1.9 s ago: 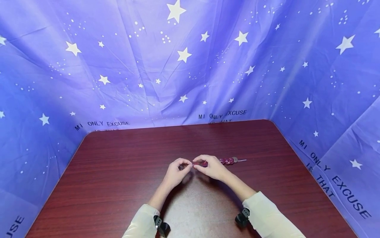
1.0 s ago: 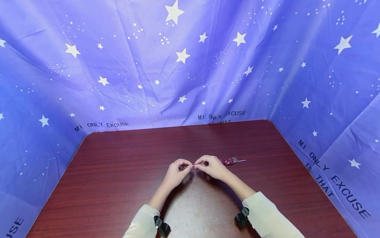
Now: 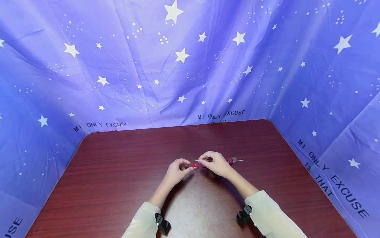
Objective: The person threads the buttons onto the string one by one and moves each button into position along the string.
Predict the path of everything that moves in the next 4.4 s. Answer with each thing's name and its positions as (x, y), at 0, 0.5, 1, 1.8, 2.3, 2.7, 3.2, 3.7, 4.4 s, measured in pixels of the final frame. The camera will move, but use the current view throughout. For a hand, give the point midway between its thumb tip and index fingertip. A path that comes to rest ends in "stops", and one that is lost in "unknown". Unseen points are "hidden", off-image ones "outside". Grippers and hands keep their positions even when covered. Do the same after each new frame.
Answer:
round red button: (195, 166) (195, 166) (195, 165) (193, 163) (189, 157) (186, 156) (185, 155) (187, 156) (191, 158)
left hand: (194, 168) (196, 167) (199, 166) (198, 165) (193, 159) (190, 158) (188, 157) (191, 158) (194, 160)

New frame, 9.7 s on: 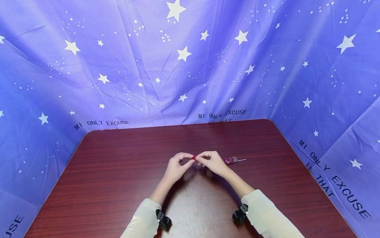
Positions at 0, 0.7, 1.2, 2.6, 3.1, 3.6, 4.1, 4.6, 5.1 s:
thin pale purple string: (202, 158) (203, 159) (202, 158) (194, 160) (196, 159) (198, 159) (200, 158) (202, 158) (204, 158)
round red button: (194, 158) (194, 159) (194, 158) (198, 160) (200, 159) (203, 158) (205, 158) (207, 157) (210, 156)
right hand: (199, 160) (198, 161) (197, 161) (200, 161) (202, 161) (205, 160) (207, 159) (209, 159) (212, 158)

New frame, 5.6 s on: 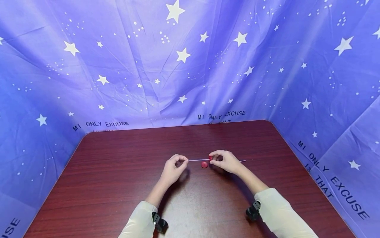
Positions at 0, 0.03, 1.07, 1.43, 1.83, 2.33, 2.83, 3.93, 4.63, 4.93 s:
round red button: (211, 158) (211, 158) (215, 159) (216, 159) (217, 159) (216, 159) (217, 160) (216, 161) stops

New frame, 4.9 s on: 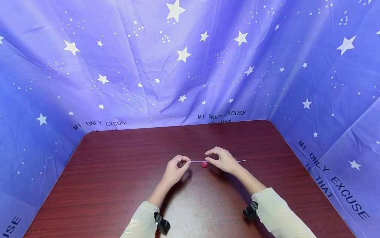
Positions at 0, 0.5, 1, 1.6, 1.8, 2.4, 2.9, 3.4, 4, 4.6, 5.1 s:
thin pale purple string: (202, 161) (197, 162) (198, 161) (199, 161) (199, 161) (200, 160) (207, 156) (206, 153) stops
left hand: (192, 163) (194, 163) (195, 163) (195, 163) (195, 163) (196, 164) (197, 164) (204, 164) (208, 165) (208, 166) (206, 163)
right hand: (209, 158) (202, 161) (199, 163) (198, 164) (198, 164) (200, 163) (205, 159) (210, 155) stops

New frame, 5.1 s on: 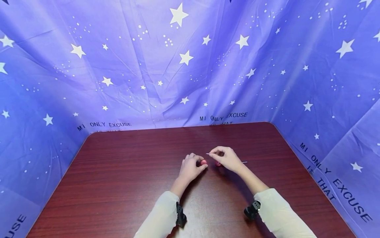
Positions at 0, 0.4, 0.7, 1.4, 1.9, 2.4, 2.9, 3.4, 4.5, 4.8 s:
thin pale purple string: (208, 154) (208, 154) (207, 154) (206, 156) (204, 157) (202, 158) (200, 159) stops
round red button: (204, 162) (202, 160) (200, 159) (197, 160) (195, 160) (191, 159) (191, 159) (193, 159) stops
left hand: (208, 164) (206, 161) (204, 160) (200, 161) stops
right hand: (213, 155) (212, 156) (212, 156) (209, 158) (207, 159) (206, 159) (204, 161) (202, 161) stops

